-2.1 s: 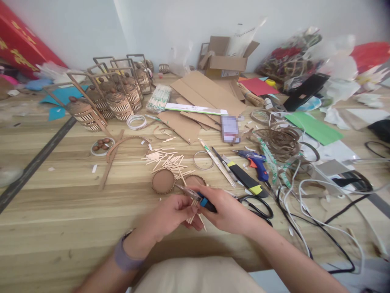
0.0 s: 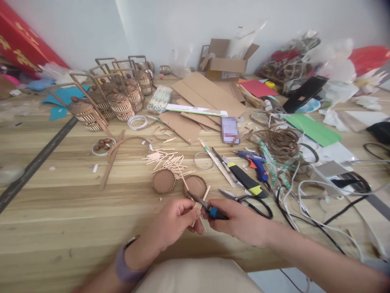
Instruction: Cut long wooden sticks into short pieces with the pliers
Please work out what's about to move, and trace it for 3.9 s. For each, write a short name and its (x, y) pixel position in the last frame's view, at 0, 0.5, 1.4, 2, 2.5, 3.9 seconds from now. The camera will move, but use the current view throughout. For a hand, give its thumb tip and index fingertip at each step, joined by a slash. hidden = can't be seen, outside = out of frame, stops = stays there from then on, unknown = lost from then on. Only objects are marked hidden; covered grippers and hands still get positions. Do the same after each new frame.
blue and black pliers: (212, 211) (212, 211) (218, 202) (201, 197) (202, 192) (204, 200)
bunch of short wooden sticks: (197, 208) (196, 206) (185, 195) (192, 204) (189, 200) (190, 205)
left hand: (208, 208)/(205, 223) (202, 205)/(199, 222) (188, 196)/(189, 208) (187, 206)/(194, 217) (192, 201)/(189, 216) (199, 197)/(198, 205)
right hand: (215, 224)/(207, 224) (211, 225)/(204, 221) (212, 209)/(208, 207) (202, 202)/(201, 199) (201, 195)/(201, 195) (193, 212)/(193, 196)

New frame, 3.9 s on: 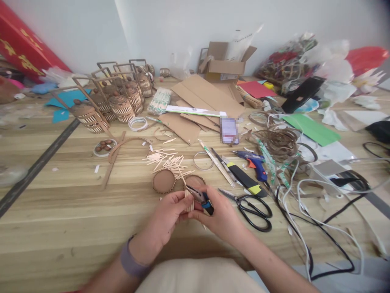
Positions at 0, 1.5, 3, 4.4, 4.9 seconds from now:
blue and black pliers: (204, 199) (207, 174) (208, 196) (219, 215) (214, 215)
bunch of short wooden sticks: (190, 203) hidden (157, 178) stops
long wooden stick: (185, 183) (199, 183) (186, 168) (201, 179) (207, 189)
left hand: (198, 195)/(197, 204) (179, 168)/(179, 169) (194, 187)/(194, 193) (198, 202)/(200, 216) (203, 211)/(208, 229)
right hand: (192, 211)/(192, 196) (198, 180)/(200, 181) (197, 203)/(199, 191) (224, 233)/(215, 230) (221, 234)/(207, 230)

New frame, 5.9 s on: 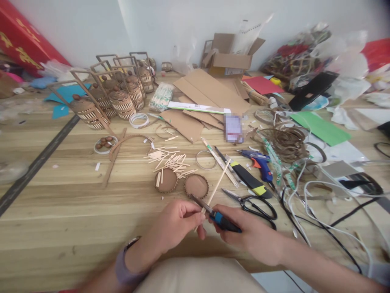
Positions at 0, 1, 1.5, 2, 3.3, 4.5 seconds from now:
blue and black pliers: (218, 218) (216, 216) (212, 213) (212, 201) (212, 200) (200, 199)
long wooden stick: (214, 193) (212, 190) (212, 187) (211, 180) (211, 193) (196, 177)
left hand: (208, 214)/(208, 236) (205, 207)/(201, 228) (201, 206)/(195, 225) (190, 198)/(190, 210) (198, 197)/(195, 211) (202, 198)/(201, 201)
right hand: (226, 237)/(217, 232) (222, 239)/(213, 230) (214, 231)/(207, 225) (214, 201)/(201, 191) (204, 204)/(202, 202) (194, 206)/(192, 184)

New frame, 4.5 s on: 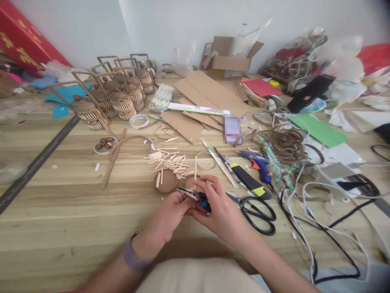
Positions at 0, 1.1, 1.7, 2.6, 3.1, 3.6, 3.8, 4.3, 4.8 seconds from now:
blue and black pliers: (200, 199) (218, 217) (216, 215) (216, 218) (219, 207) (203, 194) (202, 190) (204, 201) (202, 204)
long wooden stick: (196, 177) (210, 198) (210, 198) (209, 198) (190, 177) (203, 193) (207, 192) (194, 208) (193, 207)
left hand: (202, 199)/(200, 202) (209, 214)/(207, 227) (210, 212)/(207, 233) (206, 209)/(200, 228) (187, 194)/(189, 207) (186, 204)/(189, 211) (187, 204)/(189, 211) (199, 199)/(196, 214) (201, 207)/(196, 222)
right hand: (194, 206)/(191, 185) (215, 231)/(212, 232) (207, 225)/(209, 236) (208, 230)/(211, 232) (208, 210)/(210, 215) (201, 197)/(202, 195) (202, 192)/(204, 192) (203, 207)/(194, 198) (199, 209)/(189, 200)

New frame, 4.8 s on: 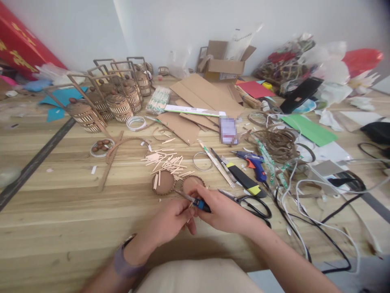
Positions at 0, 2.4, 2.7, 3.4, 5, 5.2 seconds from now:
blue and black pliers: (199, 203) (206, 221) (206, 221) (224, 213) (216, 216) (215, 215)
long wooden stick: (190, 207) (166, 186) (165, 181) (171, 186) (192, 197) (196, 202)
left hand: (198, 206)/(194, 222) (171, 185)/(171, 192) (169, 183)/(170, 191) (176, 184)/(177, 195) (196, 200)/(198, 214) (200, 204)/(203, 220)

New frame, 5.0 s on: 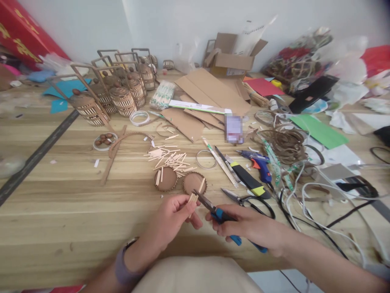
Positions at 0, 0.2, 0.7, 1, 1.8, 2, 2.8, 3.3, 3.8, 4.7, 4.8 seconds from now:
blue and black pliers: (219, 215) (218, 214) (216, 212) (215, 213) (215, 215) (214, 215) (214, 195) (206, 187) (203, 195) (212, 190) (215, 188)
long wooden stick: (196, 195) (199, 200) (200, 202) (201, 202) (200, 204) (200, 204) (191, 205) (192, 201) (192, 201) (188, 197) (186, 196)
left hand: (200, 199)/(201, 212) (203, 203)/(206, 219) (206, 203)/(207, 221) (204, 204)/(205, 222) (201, 205)/(199, 224) (203, 204)/(199, 225) (190, 206)/(189, 221) (188, 203)/(189, 211) (203, 199)/(198, 210) (197, 192)/(197, 204) (196, 191)/(195, 202)

